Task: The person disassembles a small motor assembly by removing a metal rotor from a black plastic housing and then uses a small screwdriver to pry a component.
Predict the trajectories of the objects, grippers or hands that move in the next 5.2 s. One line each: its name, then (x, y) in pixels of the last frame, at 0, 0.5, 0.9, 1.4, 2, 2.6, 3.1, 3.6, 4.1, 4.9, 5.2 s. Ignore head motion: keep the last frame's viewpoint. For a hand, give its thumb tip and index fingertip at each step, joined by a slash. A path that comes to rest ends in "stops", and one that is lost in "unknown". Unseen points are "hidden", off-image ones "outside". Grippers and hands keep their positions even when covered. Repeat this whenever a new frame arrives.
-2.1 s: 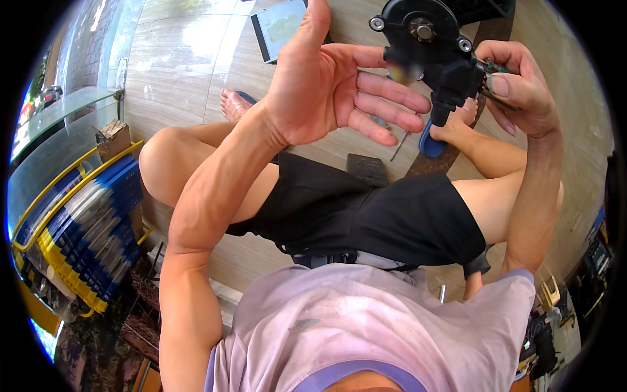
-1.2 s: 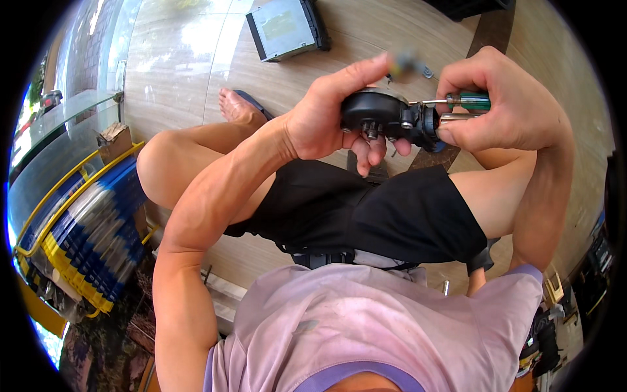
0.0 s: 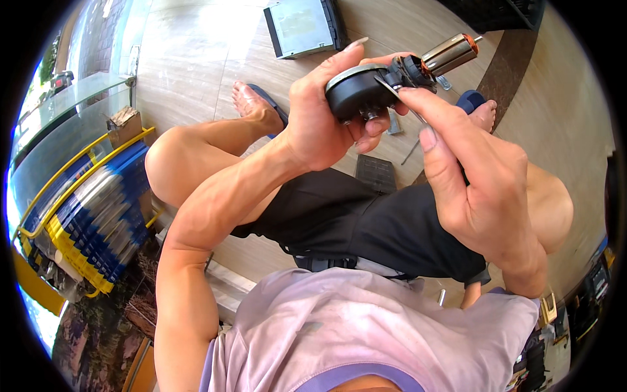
black gear motor assembly with metal rotor: (372, 88) (372, 88) (368, 87) (368, 77) (365, 68) (361, 68) (363, 66) (359, 60) (355, 57) (351, 55) (347, 55)
green-handled screwdriver: (421, 120) (392, 82) (380, 81) (437, 96) (422, 82) (383, 57) (383, 52) (378, 46) (371, 43) (371, 42) (367, 46)
left hand: (347, 40)/(409, 64) (353, 46)/(403, 62) (359, 57)/(405, 71) (339, 29)/(398, 65) (333, 27)/(393, 64) (330, 40)/(379, 52) (333, 48)/(381, 62) (326, 45)/(373, 55) (321, 43)/(368, 44) (315, 36)/(368, 35) (311, 36)/(366, 36)
right hand: (434, 132)/(410, 97) (433, 126)/(407, 88) (420, 130)/(389, 91) (449, 104)/(423, 67) (440, 100)/(414, 69) (419, 91)/(395, 64) (418, 93)/(393, 57) (411, 85)/(386, 48) (403, 88)/(383, 51) (409, 93)/(386, 52) (410, 92)/(380, 52)

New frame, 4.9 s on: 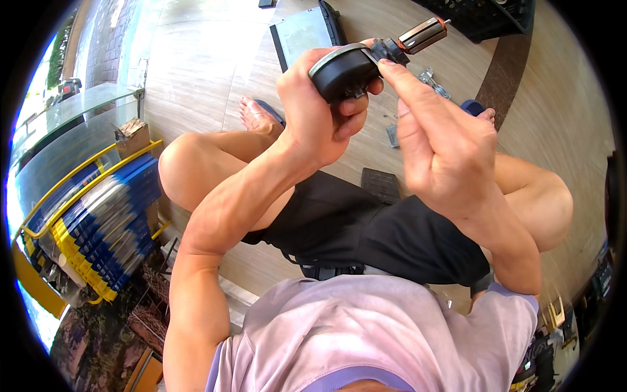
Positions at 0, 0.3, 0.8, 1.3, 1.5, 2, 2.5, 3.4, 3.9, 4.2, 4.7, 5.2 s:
black gear motor assembly with metal rotor: (355, 71) (351, 70) (354, 72) (356, 70) (355, 70) (364, 75) (343, 57) (340, 71) (351, 71) (351, 67) (367, 88) (348, 60)
green-handled screwdriver: (372, 58) (369, 61) (370, 60) (370, 55) (369, 54) (358, 28) (426, 42) (355, 56) (366, 56) (369, 52) (366, 35) (502, 26)
left hand: (321, 53)/(369, 51) (318, 53)/(367, 52) (320, 55)/(371, 56) (324, 54)/(370, 53) (323, 56)/(368, 53) (328, 53)/(369, 61) (302, 38)/(360, 48) (300, 51)/(361, 44) (314, 56)/(365, 53) (318, 54)/(367, 46) (334, 61)/(376, 60) (312, 38)/(380, 48)
right hand: (408, 103)/(386, 66) (409, 102)/(381, 66) (409, 97)/(382, 64) (405, 90)/(381, 58) (402, 92)/(380, 58) (394, 74)/(375, 35) (446, 69)/(426, 27) (401, 106)/(372, 68) (391, 110)/(378, 61) (395, 104)/(383, 60) (390, 90)/(375, 51) (507, 45)/outside

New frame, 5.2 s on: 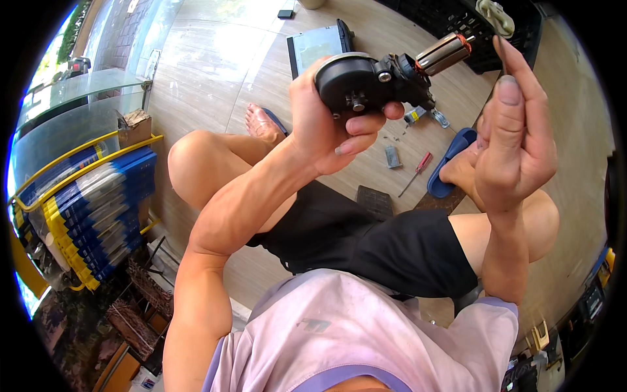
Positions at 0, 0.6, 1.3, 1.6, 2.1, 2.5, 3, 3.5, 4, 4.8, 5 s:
black gear motor assembly with metal rotor: (367, 83) (379, 114) (394, 100) (409, 104) (398, 105) (390, 109) (386, 119) (390, 132) (392, 141) (394, 157) (392, 149)
green-handled screwdriver: (505, 69) (504, 73) (483, 102) (474, 112) (463, 113) (451, 113) (463, 118) (436, 128) (430, 128) (432, 136) (428, 136)
left hand: (338, 59)/(398, 77) (352, 69)/(415, 110) (332, 43)/(414, 102) (385, 86)/(405, 127) (412, 119)/(407, 114) (407, 119)/(420, 99) (411, 122)/(414, 110) (412, 136)/(416, 133) (408, 151)/(412, 148) (414, 160)/(402, 173) (410, 160)/(396, 171)
right hand: (507, 85)/(496, 44) (498, 87)/(477, 78) (471, 92)/(452, 100) (469, 106)/(449, 104) (458, 113)/(439, 112) (445, 115)/(429, 124) (465, 114)/(450, 112) (435, 126)/(418, 105) (436, 136)/(417, 117) (444, 141)/(423, 130) (435, 140)/(415, 126)

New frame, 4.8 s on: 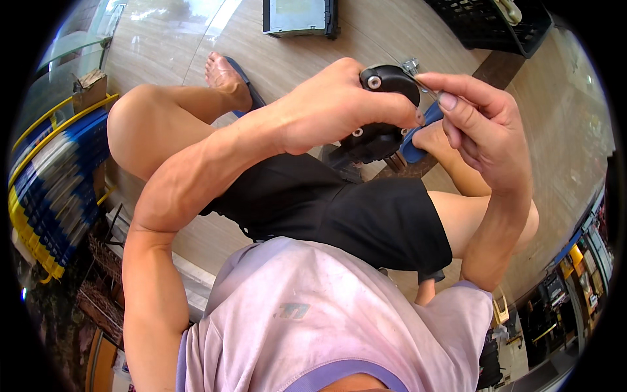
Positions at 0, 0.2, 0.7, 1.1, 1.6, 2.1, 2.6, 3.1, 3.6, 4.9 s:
black gear motor assembly with metal rotor: (384, 110) (382, 101) (409, 103) (367, 78) (379, 87) (385, 87) (385, 86) (371, 87) (363, 76) (377, 82)
green-handled screwdriver: (433, 93) (428, 92) (441, 72) (450, 58) (437, 90) (421, 62) (422, 62) (449, 89) (459, 73) (469, 128)
left hand: (410, 116)/(390, 130) (405, 115)/(384, 126) (418, 130)/(390, 131) (398, 103)/(390, 96) (396, 121)/(394, 113) (386, 127)/(391, 102) (406, 127)/(393, 109) (334, 6)/(401, 72) (334, 12)/(388, 58) (358, 19)/(400, 66)
right hand: (447, 102)/(422, 85) (435, 99)/(413, 79) (413, 87)/(396, 68) (460, 70)/(448, 54) (407, 91)/(408, 60) (423, 73)/(407, 59) (426, 70)/(405, 60) (422, 83)/(414, 65) (444, 78)/(437, 78) (481, 142)/(480, 101)

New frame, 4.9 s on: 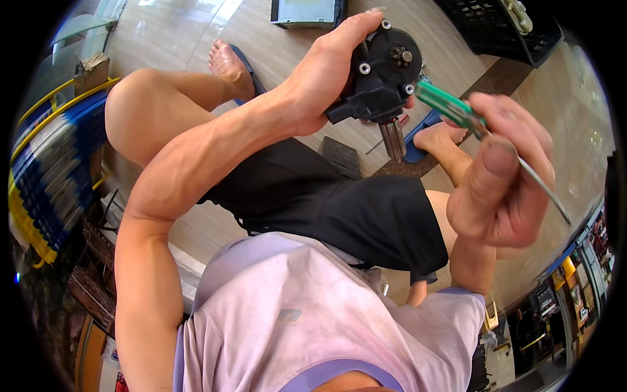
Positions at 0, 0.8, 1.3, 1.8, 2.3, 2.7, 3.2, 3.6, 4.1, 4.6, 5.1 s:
black gear motor assembly with metal rotor: (385, 76) (375, 70) (377, 70) (374, 71) (376, 71) (374, 69) (385, 56) (387, 64) (386, 66) (372, 67) (351, 42)
green-handled screwdriver: (480, 127) (420, 110) (412, 116) (441, 138) (444, 93) (468, 90) (483, 78) (484, 92) (485, 99) (482, 154) (358, 251)
left hand: (371, 13)/(410, 63) (362, 8)/(395, 51) (365, 8)/(395, 51) (359, 3)/(401, 48) (351, 5)/(398, 48) (357, 5)/(407, 50) (411, 89)/(400, 66) (404, 95)/(396, 64) (398, 99)/(393, 65) (399, 76)/(389, 79) outside/(380, 27)
right hand: (492, 143)/(492, 102) (414, 121)/(422, 91) (395, 119)/(414, 98) (410, 127)/(433, 101) (450, 89)/(444, 72) (471, 76)/(453, 60) (484, 87)/(486, 64) (477, 98)/(487, 68) (483, 94)/(485, 65) (508, 90)/(495, 70) (287, 191)/(282, 178)

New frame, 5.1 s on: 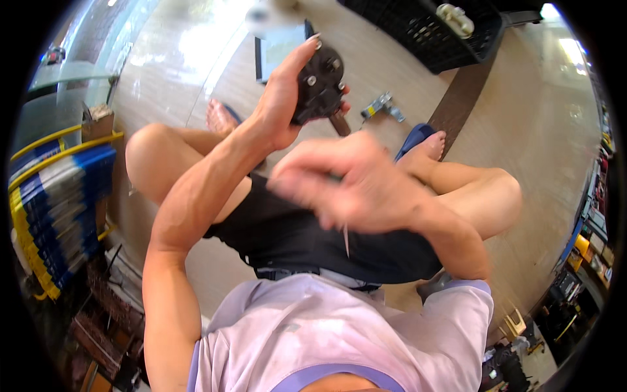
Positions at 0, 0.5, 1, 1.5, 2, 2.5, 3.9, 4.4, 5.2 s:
black gear motor assembly with metal rotor: (318, 86) (316, 82) (326, 158) (339, 141) (335, 140) (316, 117) (319, 99) (335, 95) (334, 100)
left hand: (312, 42)/(338, 69) (294, 33)/(339, 67) (324, 110)/(351, 138) (335, 94)/(364, 124) (330, 91)/(361, 121) (308, 73)/(340, 97) (305, 54)/(338, 84) (326, 52)/(347, 89) (324, 57)/(347, 96)
right hand: (282, 191)/(278, 184) outside outside outside outside/(192, 390) (192, 313)/(183, 299) (342, 92)/(343, 82) (352, 84)/(356, 79) (349, 87)/(357, 93)

